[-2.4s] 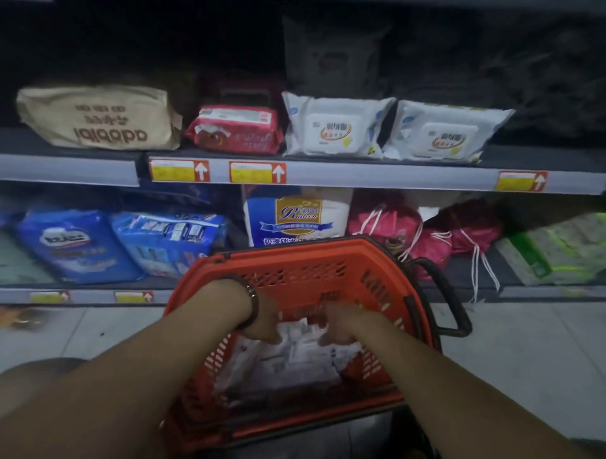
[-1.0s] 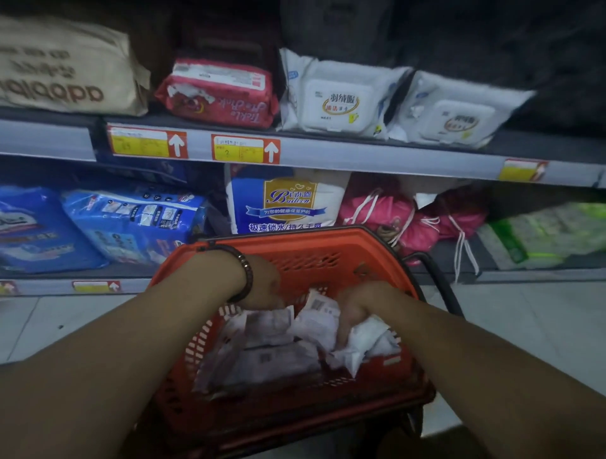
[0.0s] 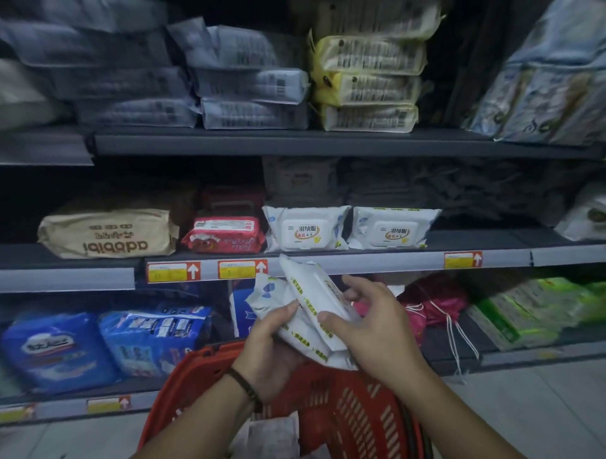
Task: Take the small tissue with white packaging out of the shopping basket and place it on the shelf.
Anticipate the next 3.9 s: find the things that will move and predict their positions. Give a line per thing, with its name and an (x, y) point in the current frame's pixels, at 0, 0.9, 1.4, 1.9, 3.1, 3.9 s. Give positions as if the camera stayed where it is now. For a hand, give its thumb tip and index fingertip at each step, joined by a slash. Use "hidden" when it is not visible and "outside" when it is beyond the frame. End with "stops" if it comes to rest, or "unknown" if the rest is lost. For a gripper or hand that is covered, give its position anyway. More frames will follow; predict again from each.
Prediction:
small white wipes pack: (317, 296) (305, 320) (360, 280) (356, 281) (453, 214) hidden
small white wipes pack: (279, 312) (262, 291) (270, 293) (303, 291) (405, 287) (463, 237)
left hand: (301, 307)/(318, 298) (300, 304)/(295, 293) (275, 291)/(273, 281) (309, 318)/(305, 278) (415, 276)/(421, 256) (480, 224)/(483, 216)
right hand: (319, 315)/(339, 275) (309, 355)/(313, 281) (348, 284)/(378, 280) (335, 289)/(346, 294) (440, 217)/(483, 213) (488, 240)/(505, 208)

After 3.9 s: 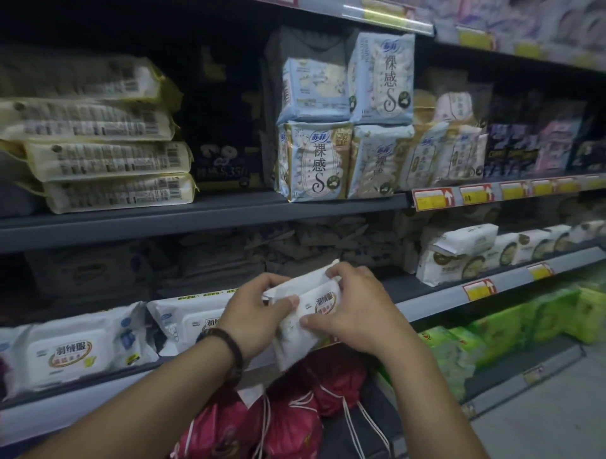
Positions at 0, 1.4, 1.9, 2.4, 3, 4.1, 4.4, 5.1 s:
small white wipes pack: (308, 310) (310, 290) stops
left hand: (294, 301)/(294, 290) outside outside outside outside outside outside outside
right hand: (297, 324)/(323, 275) (208, 368)/(227, 370) outside outside outside outside outside outside/(7, 405)

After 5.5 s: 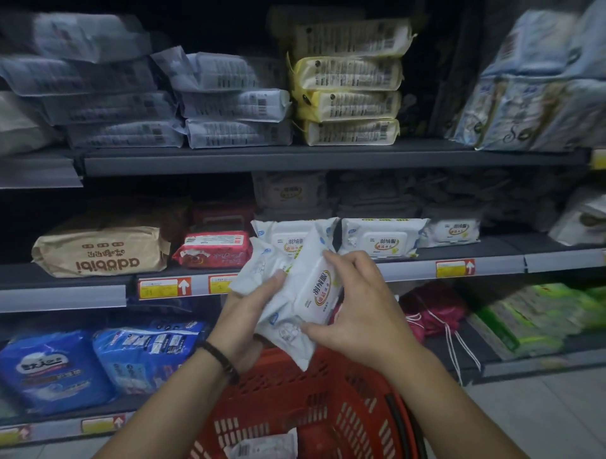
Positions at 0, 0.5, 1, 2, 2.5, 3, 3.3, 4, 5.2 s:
small white wipes pack: (308, 293) (429, 274) (467, 228) (459, 230) stops
small white wipes pack: (260, 274) (359, 253) (403, 260) (515, 232) (552, 237) (514, 221) stops
left hand: (285, 276)/(290, 265) (352, 228)/(344, 238) (393, 256)/(390, 246) (497, 238)/(504, 228) (471, 272)/(475, 246) (463, 280)/(475, 248) (460, 282)/(474, 250) (419, 356)/(422, 336) unknown
right hand: (296, 327)/(324, 249) (418, 285)/(469, 263) (451, 237)/(501, 225) (508, 239)/(519, 233) (533, 241)/(583, 227) (501, 225)/(535, 213) (503, 225)/(528, 213) (441, 300)/(440, 303) (272, 442)/(286, 448)

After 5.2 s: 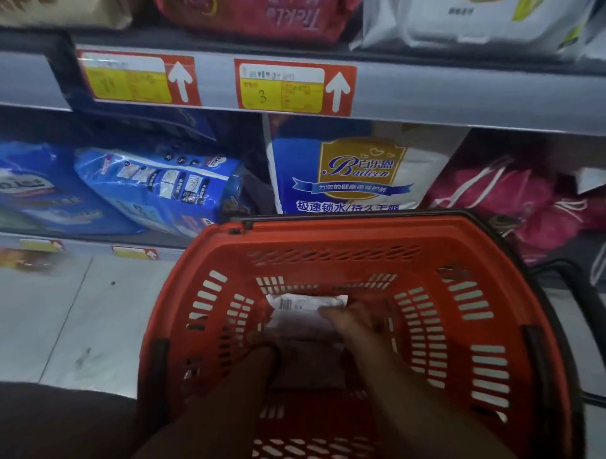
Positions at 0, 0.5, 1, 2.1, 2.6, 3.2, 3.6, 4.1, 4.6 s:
small white wipes pack: hidden (298, 365) (301, 300) (446, 293) (508, 236) (548, 320) outside hidden hidden
small white wipes pack: (305, 316) (329, 312) (530, 304) outside (306, 230) (382, 171) (450, 174) hidden hidden
right hand: (320, 309)/(335, 315) (329, 310)/(342, 296) (555, 267)/(521, 257) (597, 264)/(556, 245) (516, 386)/(558, 276) unknown

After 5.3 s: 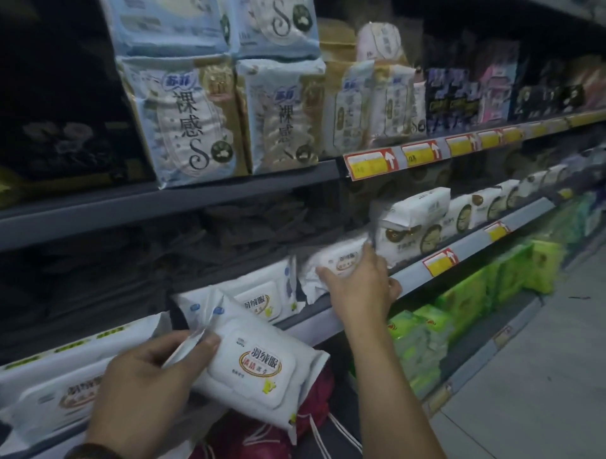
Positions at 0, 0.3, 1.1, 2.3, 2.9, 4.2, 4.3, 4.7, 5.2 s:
small white wipes pack: (254, 362) (271, 320) (341, 264) stops
left hand: (223, 340)/(220, 337) (241, 314)/(237, 325) (322, 285)/(311, 266) (336, 340)/(335, 275) (278, 381)/(259, 298) outside/(84, 373) outside/(88, 381) outside outside
right hand: (320, 264)/(368, 244) (366, 257)/(372, 261) (338, 279)/(356, 249) (346, 288)/(354, 263) (271, 310)/(274, 285) (110, 413)/(122, 346) (103, 419)/(120, 341) outside outside

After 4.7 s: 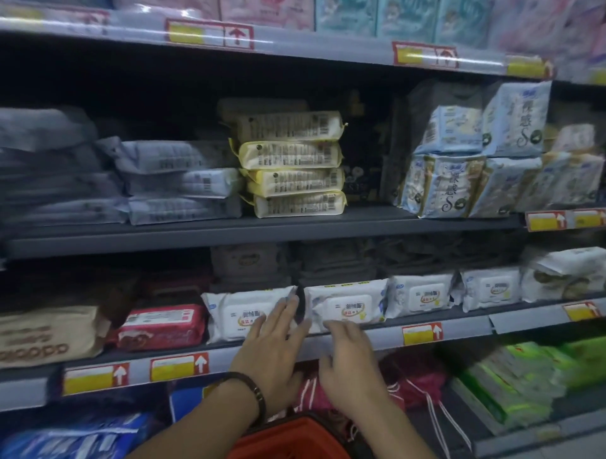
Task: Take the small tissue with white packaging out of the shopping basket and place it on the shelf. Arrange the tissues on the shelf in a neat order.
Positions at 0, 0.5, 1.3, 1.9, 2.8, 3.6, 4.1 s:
red-pink wipes pack: (161, 327) (161, 327) (161, 327) (161, 327) (155, 320) (127, 334) (115, 339)
left hand: (300, 365)/(311, 311) (250, 363)/(251, 312) (191, 375)/(176, 328) (144, 356)/(114, 331) (145, 349)/(126, 316) (106, 346)/(86, 335) (89, 347)/(67, 333)
right hand: (326, 350)/(326, 317) (253, 358)/(264, 308) (219, 388)/(230, 350) (166, 368)/(183, 341) (150, 346)/(163, 323) (107, 344)/(140, 302) (91, 369)/(145, 341)

